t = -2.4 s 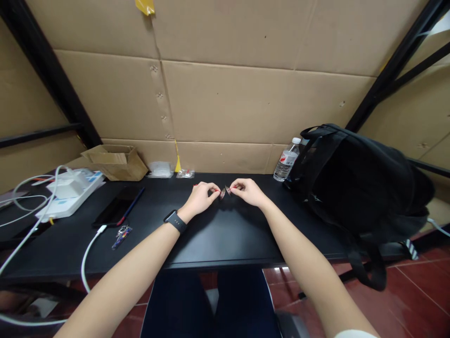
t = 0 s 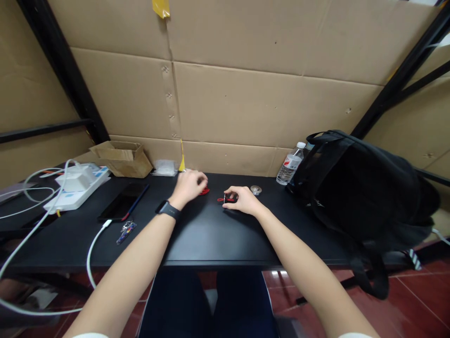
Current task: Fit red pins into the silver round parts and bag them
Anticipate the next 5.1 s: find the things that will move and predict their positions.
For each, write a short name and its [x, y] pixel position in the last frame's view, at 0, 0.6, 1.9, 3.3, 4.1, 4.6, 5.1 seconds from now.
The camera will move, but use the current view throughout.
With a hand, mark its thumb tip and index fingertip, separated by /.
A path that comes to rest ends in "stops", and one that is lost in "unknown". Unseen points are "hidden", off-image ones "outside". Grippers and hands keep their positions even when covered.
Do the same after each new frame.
silver disc with red pin: [224, 199] [225, 199] [241, 186] [235, 201] hidden hidden hidden
silver disc with red pin: [226, 198] [227, 198] [243, 185] [236, 200] hidden hidden hidden
small clear plastic bag: hidden [166, 174] [231, 192] stops
left hand: [203, 182]/[205, 182] [162, 179]/[167, 170] [233, 203]/[234, 204] [234, 218]/[241, 210] [232, 210]/[238, 208] [223, 199]/[224, 198] [221, 193]/[223, 188]
right hand: [224, 206]/[224, 195] [225, 207]/[225, 196] [240, 192]/[241, 183] [238, 205]/[238, 201] [234, 194]/[234, 188] [236, 199]/[234, 196] [238, 195]/[237, 185]

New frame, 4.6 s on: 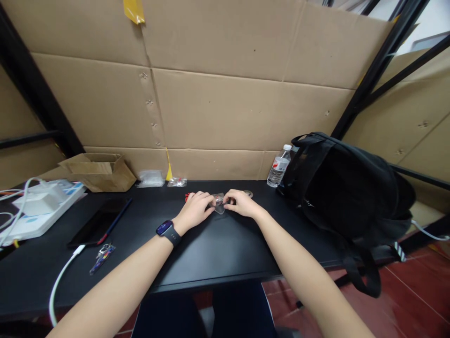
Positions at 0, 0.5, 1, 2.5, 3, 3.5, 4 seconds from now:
small clear plastic bag: [219, 203] [220, 200] [219, 202] [225, 196] [216, 184] [194, 182] [194, 182]
left hand: [213, 208]/[214, 207] [210, 202]/[213, 196] [211, 201]/[217, 194] [226, 210]/[230, 202] [218, 188]/[219, 185] [196, 184]/[195, 182] [195, 202]/[196, 199]
right hand: [227, 207]/[225, 204] [229, 202]/[227, 192] [230, 202]/[223, 201] [233, 194]/[232, 193] [241, 191]/[239, 191] [245, 198]/[244, 191] [247, 200]/[244, 190]

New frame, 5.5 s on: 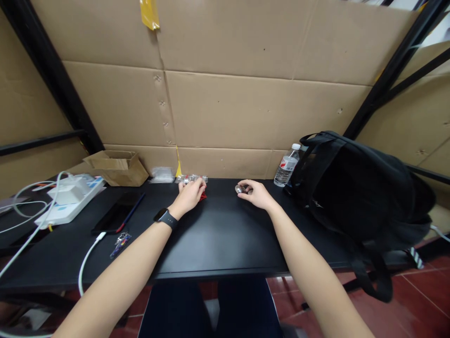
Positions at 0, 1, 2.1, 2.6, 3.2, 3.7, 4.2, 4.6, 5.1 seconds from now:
silver round disc: [239, 189] [222, 190] [220, 192] [221, 193] [223, 204] [229, 206] stops
silver round disc: hidden hidden hidden hidden hidden hidden [251, 193] [252, 194] [238, 192]
small red pin: hidden [219, 190] [218, 192] [219, 193] [224, 202] [232, 204] stops
left hand: [204, 187]/[205, 189] [217, 190]/[218, 192] [216, 193]/[218, 193] [218, 193]/[219, 193] [223, 197]/[224, 194] [200, 194]/[202, 195] [199, 200]/[199, 204] [207, 193]/[207, 196] [213, 193]/[213, 192]
right hand: [240, 195]/[238, 186] [220, 197]/[223, 186] [219, 199]/[221, 191] [221, 197]/[223, 194] [225, 198]/[226, 200] [234, 197]/[234, 199] [252, 199]/[250, 192] [252, 198]/[252, 190] unknown

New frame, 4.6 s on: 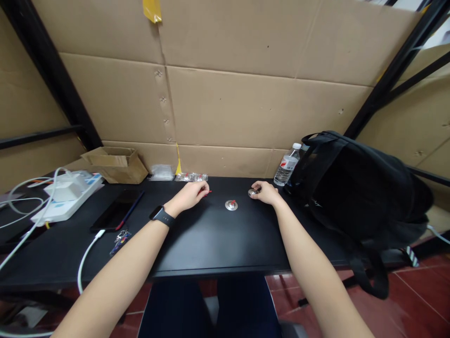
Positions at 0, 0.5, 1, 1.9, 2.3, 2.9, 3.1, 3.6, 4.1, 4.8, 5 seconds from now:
silver round disc: [252, 192] [239, 191] [220, 189] [222, 189] [223, 192] [223, 191] [222, 201] [218, 209] stops
small red pin: [210, 191] [214, 190] [217, 188] [220, 188] hidden hidden hidden [220, 207] [220, 207] hidden hidden
small clear plastic bag: hidden hidden hidden hidden hidden hidden hidden hidden [161, 174] [228, 187] [231, 186]
left hand: [208, 192]/[208, 194] [214, 191]/[214, 190] [218, 188]/[219, 189] [220, 189]/[221, 191] [220, 191]/[221, 191] [220, 189]/[221, 190] [222, 194]/[223, 192] [200, 187]/[202, 187] [169, 183]/[173, 179] [217, 199]/[230, 193] [223, 202]/[226, 200]

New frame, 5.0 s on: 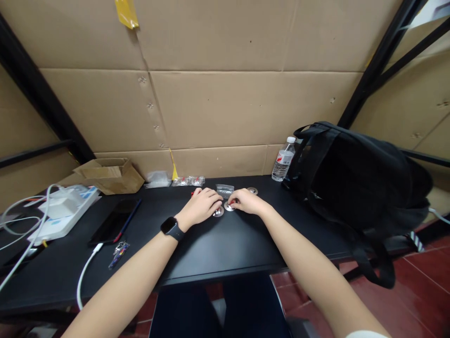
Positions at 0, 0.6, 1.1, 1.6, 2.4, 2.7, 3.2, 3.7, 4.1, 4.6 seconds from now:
silver round disc: [229, 206] [230, 203] [224, 192] [225, 191] [231, 191] [237, 196] [240, 195] [238, 200] [235, 203] [228, 199]
silver round disc: [218, 211] [219, 208] [221, 193] [223, 192] [229, 192] [236, 198] [239, 197] [238, 202] [233, 204] [227, 201]
left hand: [220, 204]/[224, 201] [220, 205]/[221, 209] [219, 193]/[219, 194] [215, 189]/[218, 191] [227, 210]/[225, 209] [226, 215]/[231, 209] [227, 214]/[229, 199] [227, 216]/[231, 207] stops
right hand: [233, 205]/[229, 207] [234, 200]/[232, 202] [224, 193]/[225, 193] [227, 190]/[223, 182] [229, 193]/[226, 183] [237, 202]/[234, 196] [239, 201]/[236, 192] [237, 206]/[239, 200] [233, 208]/[235, 202] [231, 200]/[232, 194]

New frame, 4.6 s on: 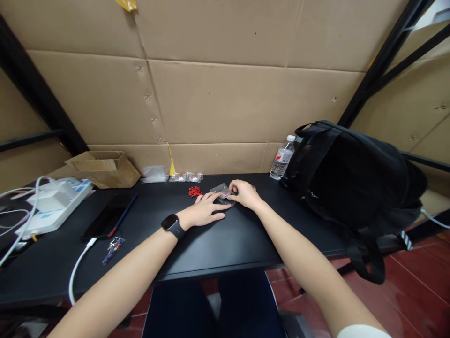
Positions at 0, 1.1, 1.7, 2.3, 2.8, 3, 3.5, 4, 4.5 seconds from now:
small clear plastic bag: [221, 192] [224, 191] [222, 192] [223, 196] [222, 194] [221, 194] [224, 201] stops
left hand: [224, 216]/[231, 207] [215, 196]/[215, 197] [213, 197]/[211, 193] [212, 200]/[219, 197] [215, 200]/[218, 198] [215, 197]/[216, 197] [215, 200]/[217, 191] [216, 201]/[218, 195] [204, 189]/[207, 187]
right hand: [229, 197]/[231, 192] [233, 194]/[234, 195] [233, 194]/[232, 186] [235, 197]/[225, 195] [228, 196]/[223, 194] [227, 192]/[225, 195] [227, 196]/[225, 192] [229, 208]/[226, 198] [226, 204]/[222, 199]

